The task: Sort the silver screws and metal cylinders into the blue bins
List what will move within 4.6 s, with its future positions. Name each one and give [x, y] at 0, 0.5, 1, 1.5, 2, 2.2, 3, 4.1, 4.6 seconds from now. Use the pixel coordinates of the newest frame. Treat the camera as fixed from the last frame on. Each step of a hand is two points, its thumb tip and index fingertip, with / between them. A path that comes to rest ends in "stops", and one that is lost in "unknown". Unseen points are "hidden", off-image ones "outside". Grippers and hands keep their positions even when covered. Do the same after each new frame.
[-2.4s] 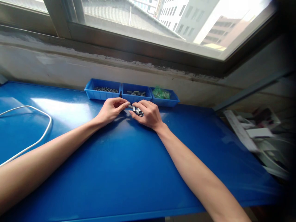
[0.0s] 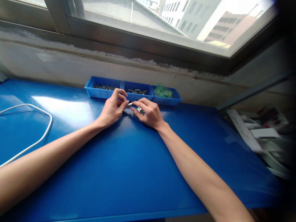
small metal cylinder: hidden hidden hidden hidden hidden [134, 111] [133, 101] hidden hidden
left hand: [129, 103]/[126, 96] [130, 101]/[128, 96] [135, 113]/[140, 110] [135, 113]/[136, 112] [136, 115]/[138, 112] [135, 112]/[138, 110] [130, 100]/[131, 100] [131, 107]/[135, 103] [129, 103]/[128, 94]
right hand: [133, 109]/[131, 105] [133, 107]/[134, 106] [147, 95]/[145, 95] [144, 98]/[143, 99] [143, 100]/[140, 101] [142, 100]/[140, 101] [136, 104]/[134, 102] [143, 98]/[140, 97] [132, 109]/[132, 106]

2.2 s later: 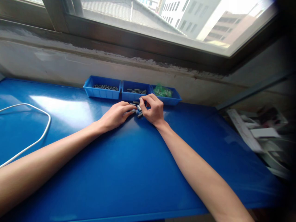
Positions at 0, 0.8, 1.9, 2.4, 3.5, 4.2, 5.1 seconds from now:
small metal cylinder: [134, 111] [132, 100] hidden hidden hidden hidden hidden
small metal cylinder: hidden hidden hidden hidden hidden [129, 106] [146, 91]
left hand: [134, 112]/[138, 110] [130, 100]/[131, 99] [131, 107]/[135, 103] [129, 103]/[128, 94] [133, 114]/[137, 113] [130, 102]/[130, 95] [137, 115]/[143, 109]
right hand: [141, 99]/[139, 101] [135, 104]/[134, 102] [142, 97]/[140, 97] [131, 109]/[131, 105] [145, 94]/[143, 97] [136, 105]/[135, 102] [147, 93]/[147, 91]

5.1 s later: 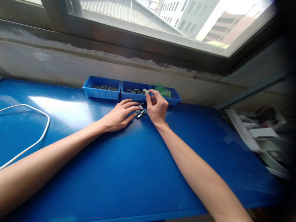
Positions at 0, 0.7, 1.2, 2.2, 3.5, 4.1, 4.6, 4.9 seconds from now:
small metal cylinder: hidden hidden hidden hidden hidden [127, 101] [131, 103] [139, 95]
left hand: [136, 115]/[142, 110] [133, 114]/[137, 113] [129, 102]/[130, 98] [129, 101]/[128, 95] [136, 119]/[141, 120] [132, 104]/[130, 97] [133, 104]/[128, 95] [133, 106]/[133, 106]
right hand: [147, 94]/[147, 92] [147, 97]/[146, 101] [142, 106]/[140, 107] [129, 111]/[127, 108] [147, 95]/[145, 95] [137, 104]/[134, 99] [133, 108]/[130, 104] [141, 98]/[139, 95]

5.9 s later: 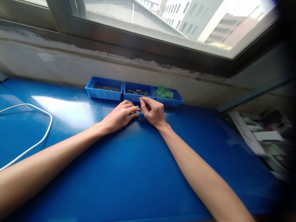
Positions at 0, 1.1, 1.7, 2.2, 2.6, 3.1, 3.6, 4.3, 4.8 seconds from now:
small metal cylinder: [138, 113] [146, 93] hidden hidden hidden hidden hidden hidden hidden
small metal cylinder: [131, 111] [131, 111] [130, 110] [129, 104] [131, 106] [134, 105] [134, 104] hidden hidden
left hand: [138, 115]/[141, 112] [133, 107]/[132, 107] [134, 114]/[134, 109] [132, 100]/[130, 98] [135, 102]/[130, 104] [136, 105]/[132, 104] [134, 102]/[133, 104] [137, 116]/[140, 112] [134, 107]/[136, 102]
right hand: [142, 101]/[139, 100] [147, 97]/[147, 94] [145, 98]/[143, 96] [141, 103]/[138, 100] [134, 111]/[134, 106] [134, 110]/[133, 107] [135, 108]/[134, 104] [147, 96]/[145, 95] [145, 98]/[143, 99]

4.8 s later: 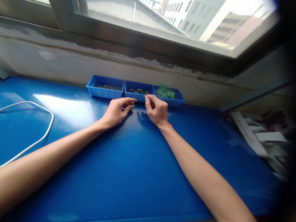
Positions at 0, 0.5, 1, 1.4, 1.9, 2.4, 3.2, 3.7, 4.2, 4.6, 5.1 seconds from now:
small metal cylinder: hidden [129, 105] [131, 107] [154, 89] hidden hidden hidden hidden hidden hidden hidden
left hand: [135, 106]/[137, 102] [129, 101]/[130, 93] [130, 101]/[132, 95] [133, 102]/[136, 101] [130, 100]/[130, 99] [129, 106]/[118, 108] [134, 104]/[124, 109] [134, 106]/[127, 114] [133, 103]/[122, 108] [134, 99]/[127, 105] [126, 92]/[123, 91]
right hand: [146, 98]/[144, 98] [134, 111]/[133, 105] [134, 111]/[132, 107] [155, 92]/[154, 90] [150, 95]/[148, 96] [147, 99]/[148, 107] [146, 104]/[147, 112] [143, 104]/[146, 114] [141, 104]/[146, 115] [144, 103]/[144, 108] [145, 99]/[146, 97]

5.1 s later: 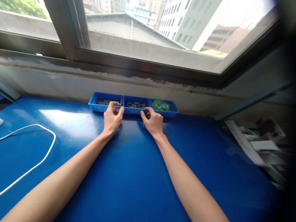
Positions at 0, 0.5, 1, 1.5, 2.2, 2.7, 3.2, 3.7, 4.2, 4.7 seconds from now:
blue plastic bin: [136, 105] [136, 107] [138, 109] [139, 112] [137, 111] stops
bunch of metal cylinders: [136, 105] [136, 108] [139, 110] [139, 113] [144, 116] [144, 119] [144, 122] [145, 126] [145, 128] [144, 126]
left hand: [124, 107]/[121, 107] [127, 114]/[129, 112] [127, 115]/[127, 119] [128, 119]/[125, 124] [143, 125]/[149, 121] [142, 125]/[147, 121] [144, 128]/[146, 122] [144, 128]/[147, 122] [146, 132]/[148, 117] [144, 130]/[144, 116]
right hand: [142, 112]/[143, 110] [140, 117]/[141, 113] [150, 107]/[154, 100] [148, 106]/[149, 103] [150, 107]/[150, 106] [148, 110]/[151, 109] [148, 112]/[151, 111] [148, 112]/[151, 111] [147, 114]/[151, 113] [147, 115]/[150, 112]

